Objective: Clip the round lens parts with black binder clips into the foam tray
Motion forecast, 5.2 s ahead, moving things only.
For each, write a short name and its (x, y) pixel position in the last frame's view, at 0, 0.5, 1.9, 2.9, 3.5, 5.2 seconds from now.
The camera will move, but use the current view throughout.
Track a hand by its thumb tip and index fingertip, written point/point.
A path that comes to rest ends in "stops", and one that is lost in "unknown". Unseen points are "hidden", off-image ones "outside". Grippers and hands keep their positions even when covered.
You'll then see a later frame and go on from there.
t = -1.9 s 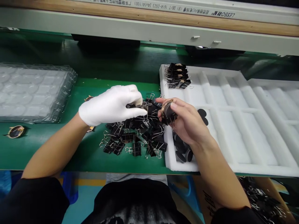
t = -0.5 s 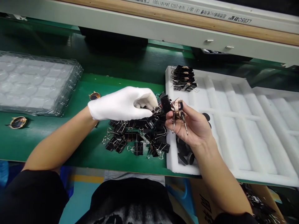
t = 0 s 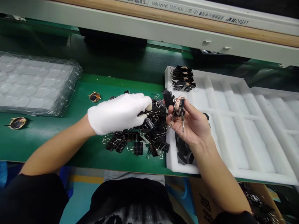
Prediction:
round gold-rimmed lens part: (178, 105) (174, 115) (172, 124) (168, 104) (187, 89) (187, 89)
round gold-rimmed lens part: (91, 121) (91, 121) (91, 121) (91, 121) (91, 121) (95, 112)
black binder clip: (180, 110) (173, 124) (185, 124) (176, 107) (192, 90) (191, 91)
black binder clip: (168, 98) (165, 102) (164, 124) (159, 106) (181, 90) (181, 91)
left hand: (145, 114)/(145, 113) (164, 117)/(138, 117) (158, 134)/(139, 128) (161, 96)/(152, 109) (150, 88)/(151, 82) (104, 119)/(100, 95)
right hand: (181, 99)/(174, 102) (176, 112)/(168, 113) (173, 131)/(173, 125) (169, 108)/(167, 101) (188, 91)/(190, 86) (188, 113)/(188, 106)

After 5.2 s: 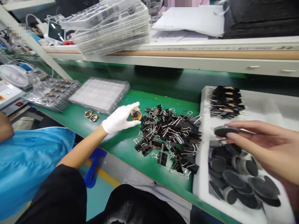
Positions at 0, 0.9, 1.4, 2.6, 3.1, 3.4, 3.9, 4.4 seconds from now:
round gold-rimmed lens part: (136, 115) (217, 125) (223, 124) (211, 135) (220, 129) (217, 129) (237, 118) (229, 122)
black round disc: (226, 131) (217, 127) (224, 126) (210, 138) (219, 132) (216, 132) (236, 120) (227, 124)
black binder clip: hidden hidden hidden (197, 123) (203, 123) (198, 124) (209, 122) (212, 123)
left hand: (140, 122)/(141, 103) (193, 122)/(187, 115) (176, 132)/(173, 127) (196, 130)/(186, 128) (203, 126)/(195, 126) (198, 135)/(176, 126) (198, 124)/(178, 123) (201, 127)/(181, 126)
right hand: (226, 132)/(228, 125) (215, 127)/(217, 125) (222, 124)/(223, 126) (210, 138)/(212, 133) (219, 132)/(219, 127) (216, 133)/(216, 130) (234, 118)/(229, 119) (225, 123)/(226, 123)

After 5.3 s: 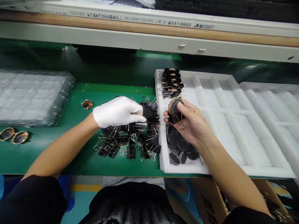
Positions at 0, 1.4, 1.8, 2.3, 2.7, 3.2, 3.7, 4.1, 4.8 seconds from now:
round gold-rimmed lens part: (176, 106) (175, 111) (171, 121) (173, 120) (168, 116) (170, 110) (175, 96) stops
black round disc: (177, 107) (176, 111) (171, 123) (172, 122) (171, 118) (169, 113) (175, 99) hidden hidden
black binder clip: (176, 117) (186, 116) (180, 123) (183, 122) (179, 116) (179, 110) (182, 97) stops
black binder clip: (147, 114) (155, 107) (161, 122) (162, 119) (157, 115) (161, 111) (168, 97) stops
black round disc: hidden hidden hidden hidden hidden hidden hidden (194, 114) (183, 115)
left hand: (144, 119)/(135, 120) (147, 109)/(133, 116) (150, 121)/(135, 125) (154, 122)/(147, 122) (156, 109)/(149, 121) (157, 112)/(156, 105) (141, 91)/(143, 85) (116, 86)/(119, 80) (94, 113)/(89, 99)
right hand: (175, 103)/(173, 106) (165, 114)/(170, 112) (160, 127)/(164, 125) (162, 125)/(162, 122) (163, 120)/(167, 100) (173, 111)/(173, 103) (178, 99)/(177, 94) (194, 112)/(197, 112) unknown

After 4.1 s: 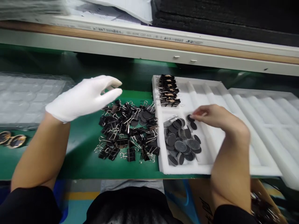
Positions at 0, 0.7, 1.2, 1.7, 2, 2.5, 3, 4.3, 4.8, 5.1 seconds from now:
round gold-rimmed lens part: (89, 110) (87, 114) (85, 112) (150, 120) (160, 118) (171, 108) (173, 110) (169, 109) stops
black round disc: (191, 118) (181, 118) (171, 119) (167, 120) (158, 118) (172, 109) (174, 111) (169, 110) stops
black binder clip: hidden hidden hidden hidden hidden hidden (155, 115) (155, 112) (160, 110) (161, 110)
left hand: (119, 91)/(121, 85) (95, 116)/(91, 103) (93, 114)/(86, 105) (147, 125)/(153, 100) (159, 124)/(171, 104) (152, 123)/(143, 121) (155, 116)/(150, 118) (154, 113)/(136, 120) (157, 112)/(146, 124) (158, 112)/(147, 125)

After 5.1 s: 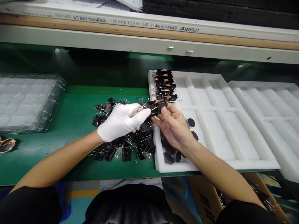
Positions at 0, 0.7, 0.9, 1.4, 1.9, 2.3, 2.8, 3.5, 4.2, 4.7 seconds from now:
round gold-rimmed lens part: (162, 106) (168, 103) (167, 104) (147, 121) (147, 122) (155, 117) (156, 120) (153, 119) (154, 112) (155, 117)
black round disc: (163, 108) (170, 104) (169, 104) (154, 120) (153, 122) (160, 116) (160, 121) (158, 116) (156, 114) (157, 118)
black binder clip: (153, 108) (161, 110) (160, 110) (149, 130) (156, 126) (162, 124) (168, 122) (165, 118) (164, 110) (167, 117)
black binder clip: hidden hidden hidden (144, 112) (143, 112) (147, 114) (149, 121) (150, 117) (148, 113) (149, 116)
left hand: (149, 111)/(139, 124) (135, 130)/(134, 129) (140, 127)/(133, 131) (142, 102)/(139, 113) (146, 117)/(126, 120) (138, 110)/(118, 118) (143, 116)/(125, 123) (151, 113)/(140, 130) (148, 111)/(141, 123) (150, 121)/(141, 126)
right hand: (160, 107)/(162, 107) (170, 99)/(170, 101) (168, 100)/(169, 101) (152, 118)/(152, 114) (151, 121)/(151, 116) (155, 118)/(155, 109) (151, 128)/(152, 114) (159, 117)/(162, 107) (155, 118)/(156, 108) (154, 120)/(154, 117)

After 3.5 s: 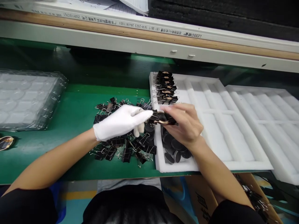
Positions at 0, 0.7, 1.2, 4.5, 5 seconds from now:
round gold-rimmed lens part: (161, 118) (159, 112) (160, 116) (180, 78) (180, 78)
round gold-rimmed lens part: (5, 143) (5, 143) (5, 143) (48, 156) (80, 118)
round gold-rimmed lens part: hidden hidden hidden (23, 148) (38, 139)
black binder clip: (171, 118) (168, 111) (171, 118) hidden (187, 79)
black binder clip: (153, 117) (151, 113) (151, 117) hidden (178, 79)
left hand: (154, 114)/(143, 130) (151, 111)/(144, 123) (154, 121)/(144, 126) (57, 157)/(53, 145) (78, 127)/(76, 113)
right hand: (161, 118)/(167, 107) (157, 118)/(158, 109) (157, 120)/(156, 118) unknown

